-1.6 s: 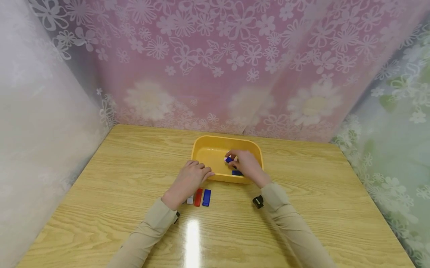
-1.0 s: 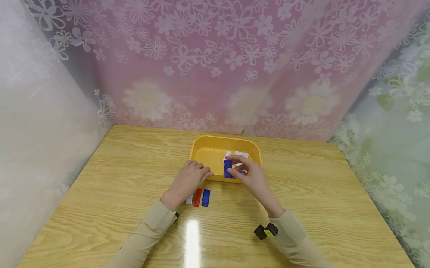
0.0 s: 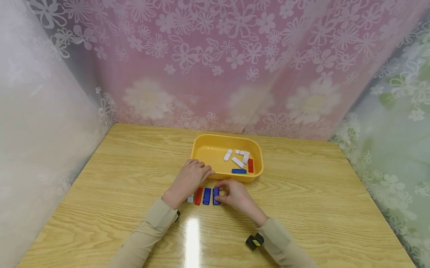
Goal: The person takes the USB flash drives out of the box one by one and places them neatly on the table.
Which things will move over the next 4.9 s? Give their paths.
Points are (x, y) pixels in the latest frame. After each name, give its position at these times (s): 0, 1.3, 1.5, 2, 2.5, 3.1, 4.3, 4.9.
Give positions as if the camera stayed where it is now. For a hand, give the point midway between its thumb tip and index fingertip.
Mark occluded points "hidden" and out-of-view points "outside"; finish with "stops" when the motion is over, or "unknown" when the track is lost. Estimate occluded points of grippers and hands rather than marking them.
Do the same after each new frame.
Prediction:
lighter blue USB flash drive: (239, 171) (239, 171) (237, 171) (238, 167) (237, 161) (236, 163) (224, 196) (224, 198)
right hand: (220, 194) (238, 168) (239, 171) (239, 170) (237, 163) (238, 160) (227, 191) (229, 188)

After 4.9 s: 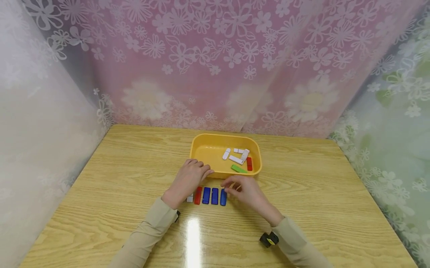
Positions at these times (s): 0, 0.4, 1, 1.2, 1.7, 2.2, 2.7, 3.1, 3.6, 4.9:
green USB flash drive: (238, 169) (238, 169) (235, 168) (235, 167) (234, 156) (237, 168) (233, 195) stops
right hand: (228, 187) (239, 161) (239, 168) (239, 168) (237, 156) (238, 164) (236, 190) (235, 194) (234, 188) (231, 158)

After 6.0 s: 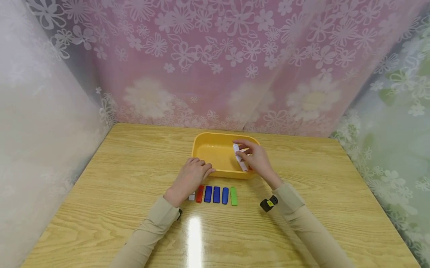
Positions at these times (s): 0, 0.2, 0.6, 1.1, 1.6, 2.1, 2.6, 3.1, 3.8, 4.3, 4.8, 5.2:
rounded white USB flash drive: (237, 152) (241, 157) (247, 174) (243, 193) stops
rectangular white USB flash drive: (243, 165) (243, 165) (243, 165) (243, 165) (243, 165) (243, 165) (243, 165) (239, 163) (236, 159) (242, 157) (256, 177) (252, 194)
right hand: (239, 147) (243, 151) (250, 169) (246, 189) (245, 191) (248, 174) (247, 152) (244, 162) (239, 157) (246, 153) (259, 173) (256, 190)

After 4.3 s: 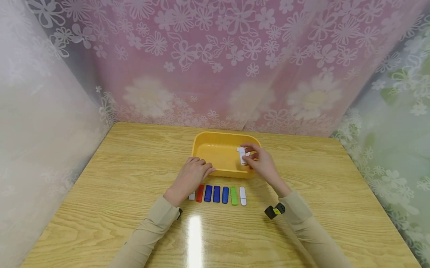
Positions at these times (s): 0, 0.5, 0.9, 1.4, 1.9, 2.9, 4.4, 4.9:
rectangular white USB flash drive: (243, 156) (257, 177) (252, 194) stops
red USB flash drive: (251, 162) (251, 162) (251, 162) (251, 162) (251, 162) hidden (251, 155) (266, 183)
right hand: (246, 152) (260, 172) (256, 189) (256, 188) (256, 166) (251, 161) (253, 151) (267, 177)

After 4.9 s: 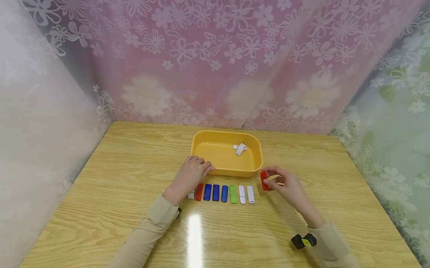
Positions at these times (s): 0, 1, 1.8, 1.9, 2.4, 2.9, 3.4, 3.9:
red USB flash drive: (265, 181) (259, 195) stops
silver-grey USB flash drive: (241, 150) (241, 150) (240, 150) (239, 150) (237, 149) (239, 144) (266, 150) (270, 185)
right hand: (266, 175) (266, 178) (246, 150) (245, 149) (242, 150) (242, 141) (270, 146) (272, 180)

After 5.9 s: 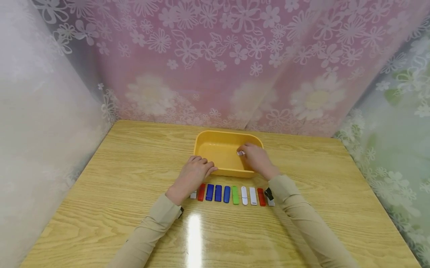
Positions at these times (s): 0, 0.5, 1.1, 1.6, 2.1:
white capped USB flash drive: (241, 153) (241, 156) (258, 148) (280, 179) (280, 197)
right hand: (244, 154) (245, 156) (262, 142) (283, 173) (282, 191)

